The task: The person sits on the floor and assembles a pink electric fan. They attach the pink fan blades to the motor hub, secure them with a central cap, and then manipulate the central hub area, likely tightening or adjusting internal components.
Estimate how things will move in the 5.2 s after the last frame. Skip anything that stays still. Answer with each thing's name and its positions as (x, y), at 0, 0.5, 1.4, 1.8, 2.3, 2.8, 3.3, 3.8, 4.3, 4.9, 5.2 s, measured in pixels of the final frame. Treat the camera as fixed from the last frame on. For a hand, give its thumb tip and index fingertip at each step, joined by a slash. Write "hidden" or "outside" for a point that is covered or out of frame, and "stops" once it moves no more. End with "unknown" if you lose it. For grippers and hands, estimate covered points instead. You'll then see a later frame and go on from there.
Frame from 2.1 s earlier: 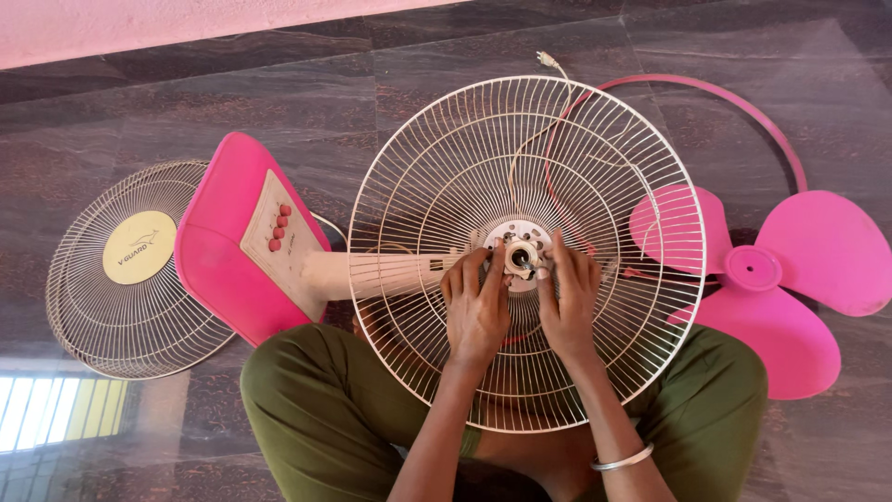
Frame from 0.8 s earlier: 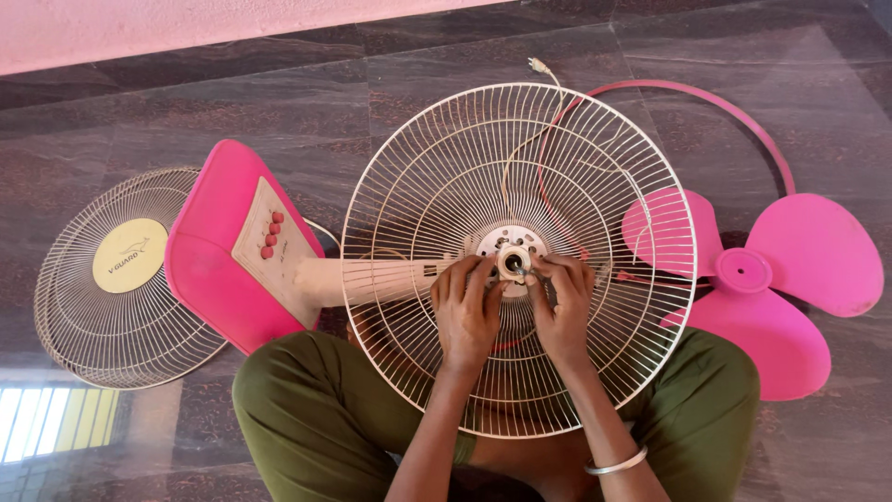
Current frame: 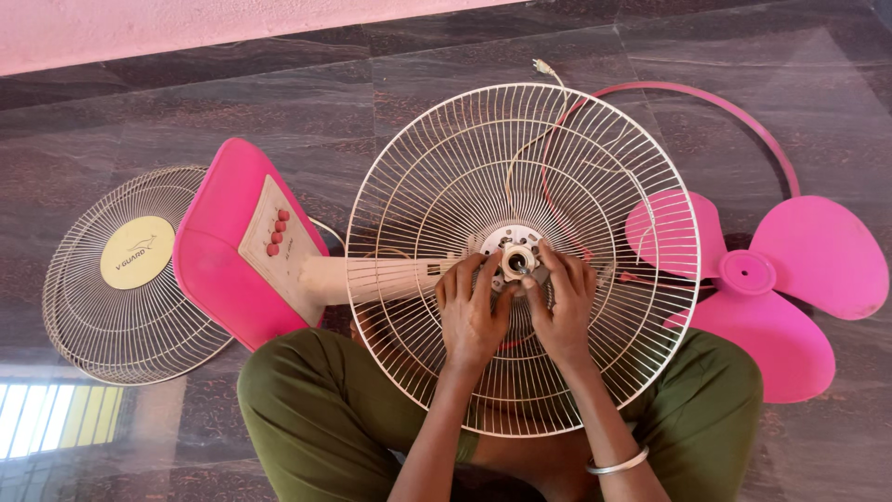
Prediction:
left hand: (511, 286)/(496, 253) (510, 285)/(496, 255) (510, 282)/(494, 255) (504, 281)/(492, 253) (503, 280)/(491, 250) (498, 280)/(489, 249) (500, 275)/(493, 264) (497, 273)/(494, 269) (512, 283)/(493, 254) stops
right hand: (522, 278)/(539, 244) (524, 281)/(533, 250) (527, 280)/(534, 250) (523, 281)/(534, 252) (517, 284)/(535, 255) (518, 285)/(538, 254) (529, 267)/(531, 245) stops

